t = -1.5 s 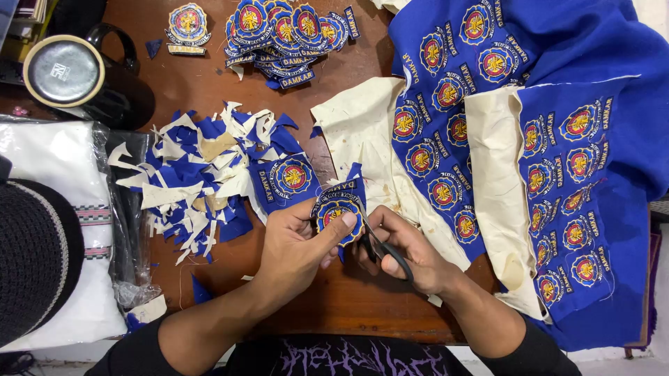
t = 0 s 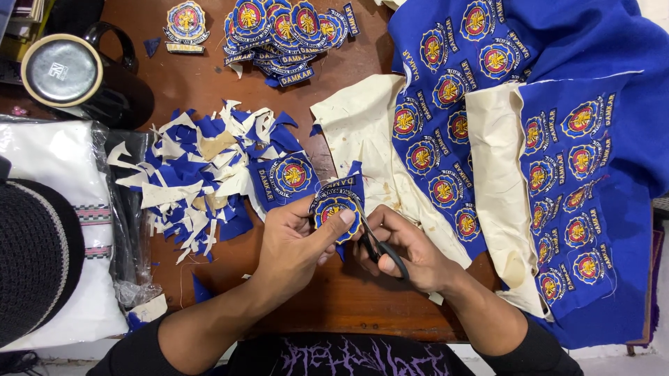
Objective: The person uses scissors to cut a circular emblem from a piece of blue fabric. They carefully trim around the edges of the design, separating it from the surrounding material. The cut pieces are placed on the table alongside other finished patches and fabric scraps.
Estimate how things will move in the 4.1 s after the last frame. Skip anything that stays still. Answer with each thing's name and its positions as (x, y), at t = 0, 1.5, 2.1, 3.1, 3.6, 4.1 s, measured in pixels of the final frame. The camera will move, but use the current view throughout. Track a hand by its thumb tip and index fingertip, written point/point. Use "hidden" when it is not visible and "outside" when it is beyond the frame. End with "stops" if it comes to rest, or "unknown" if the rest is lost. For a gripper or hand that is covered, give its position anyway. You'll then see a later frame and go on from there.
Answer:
left hand: (354, 211)/(345, 223) (348, 215)/(345, 224) (349, 215)/(347, 224) (349, 212)/(341, 239) stops

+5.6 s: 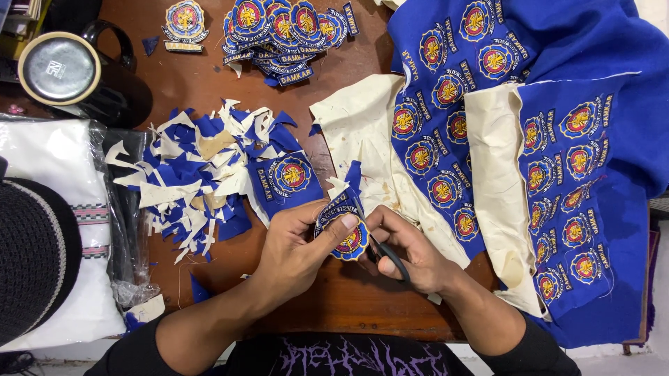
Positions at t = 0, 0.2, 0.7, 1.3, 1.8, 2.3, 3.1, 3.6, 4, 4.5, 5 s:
blue embroidered emblem patch: (343, 228) (343, 228) (323, 210) (322, 215) (342, 213) (342, 229) (333, 204) (328, 212) (327, 228) (319, 220) (326, 233)
black-handled scissors: (377, 247) (376, 247) (375, 247) (386, 239) (381, 223) (377, 220) (371, 245) (370, 270) (387, 242) (376, 255) (368, 262)
left hand: (352, 221)/(343, 247) (350, 219)/(345, 244) (332, 208)/(332, 217) (337, 218)/(333, 210) (350, 224)/(329, 196) (354, 241)/(348, 206) (338, 216)/(340, 202) (336, 220)/(342, 208) (340, 232)/(337, 225) (337, 227)/(329, 212) (343, 241)/(341, 221)
right hand: (384, 268)/(362, 241) (382, 267)/(363, 241) (383, 273)/(358, 244) (386, 268)/(365, 224) (357, 242)/(368, 208) (357, 235)/(369, 206) (349, 262)/(350, 235) (354, 299)/(351, 279) (374, 266)/(377, 221) (372, 278)/(368, 243) (365, 287)/(362, 259)

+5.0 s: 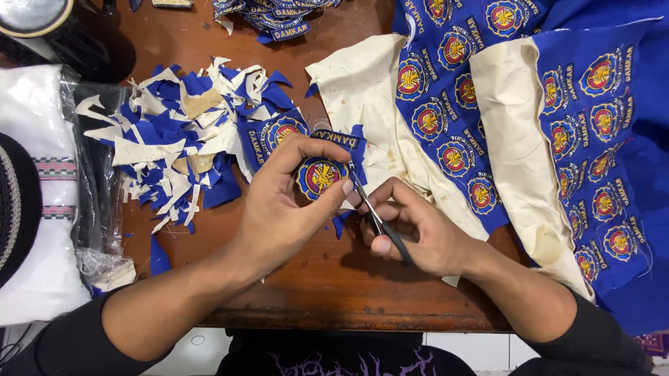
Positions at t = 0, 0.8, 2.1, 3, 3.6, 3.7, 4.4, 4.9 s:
blue embroidered emblem patch: (326, 172) (336, 179) (336, 182) (337, 183) (337, 187) stops
left hand: (347, 182)/(344, 158) (360, 197)/(361, 152) (357, 197)/(352, 142) (357, 198)/(348, 140) (360, 203)/(348, 147) stops
right hand: (374, 243)/(369, 217) (378, 244)/(362, 216) (376, 243)/(356, 224) stops

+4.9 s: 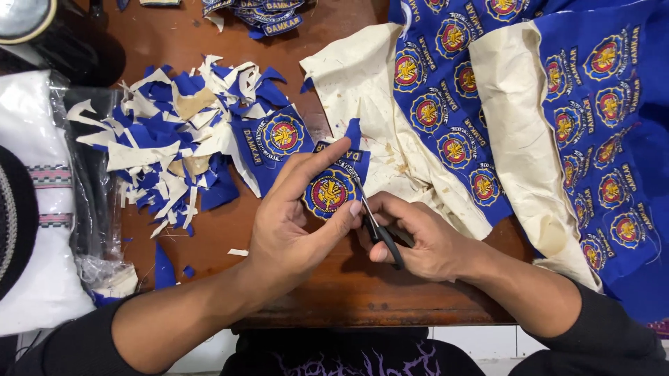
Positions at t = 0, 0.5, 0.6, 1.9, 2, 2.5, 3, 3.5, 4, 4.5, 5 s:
blue embroidered emblem patch: (333, 188) (339, 195) (338, 195) (336, 194) (336, 194) (328, 172) (322, 165) (334, 177) (353, 200) (330, 195) (329, 200)
black-handled scissors: (375, 225) (382, 230) (382, 230) (379, 228) (378, 228) (378, 233) (380, 234) (403, 203) (401, 188) (388, 201) (395, 206)
left hand: (356, 202)/(342, 143) (362, 213)/(353, 150) (362, 212)/(353, 151) (360, 213)/(353, 149) (359, 214)/(353, 149) (354, 205)/(330, 126) (329, 185)/(321, 122) (337, 194)/(341, 135) (356, 201)/(342, 133) (346, 180)/(341, 188) (342, 184)/(336, 195)
right hand: (373, 253)/(356, 225) (383, 255)/(364, 233) (383, 255)/(365, 232) (381, 260)/(365, 233) (381, 259)/(362, 233) (379, 264)/(358, 232) (372, 263)/(360, 230) (382, 220)/(380, 189) (372, 203)/(387, 167) (367, 213)/(375, 180) (389, 229)/(380, 194)

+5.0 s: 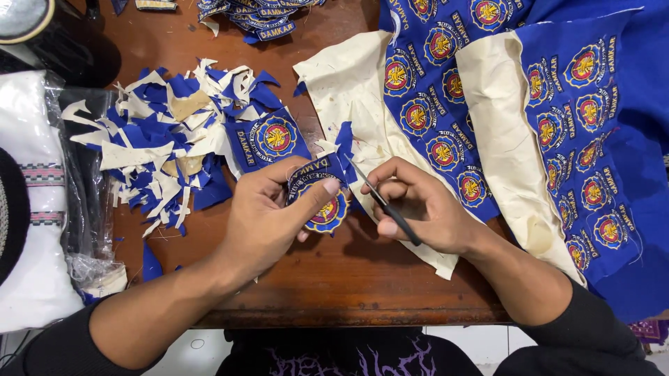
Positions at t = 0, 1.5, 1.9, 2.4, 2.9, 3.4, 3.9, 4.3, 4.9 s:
blue embroidered emblem patch: (321, 198) (313, 170) (314, 174) (309, 175) (315, 191) (319, 194) stops
black-handled scissors: (385, 205) (371, 192) (384, 190) (384, 201) (381, 205) (382, 210) stops
left hand: (334, 183)/(328, 194) (321, 168)/(322, 167) (323, 172)/(322, 172) (316, 173)/(319, 178) (326, 182)/(329, 196) (331, 187)/(334, 199) stops
right hand: (379, 227)/(370, 194) (370, 214)/(378, 194) (379, 217)/(370, 187) (393, 227)/(361, 191) (386, 228)/(366, 201) (391, 232)/(364, 207) (390, 234)/(364, 209) stops

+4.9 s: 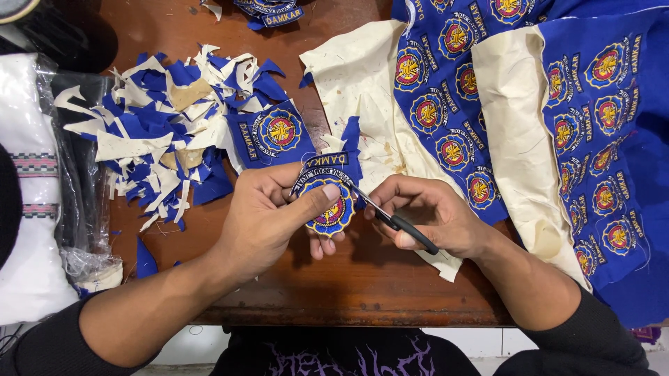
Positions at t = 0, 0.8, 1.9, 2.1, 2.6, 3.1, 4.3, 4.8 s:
left hand: (339, 191)/(339, 205) (338, 191)/(338, 207) (346, 195)/(341, 214) (348, 199)/(345, 218) (349, 203)/(341, 233) (347, 199)/(340, 225) (324, 175)/(318, 191) (334, 187)/(328, 202)
right hand: (397, 244)/(371, 214) (397, 243)/(371, 216) (395, 245)/(371, 213) (396, 247)/(370, 217) (398, 247)/(369, 217) (393, 247)/(367, 216) (376, 245)/(369, 202) (378, 249)/(367, 207)

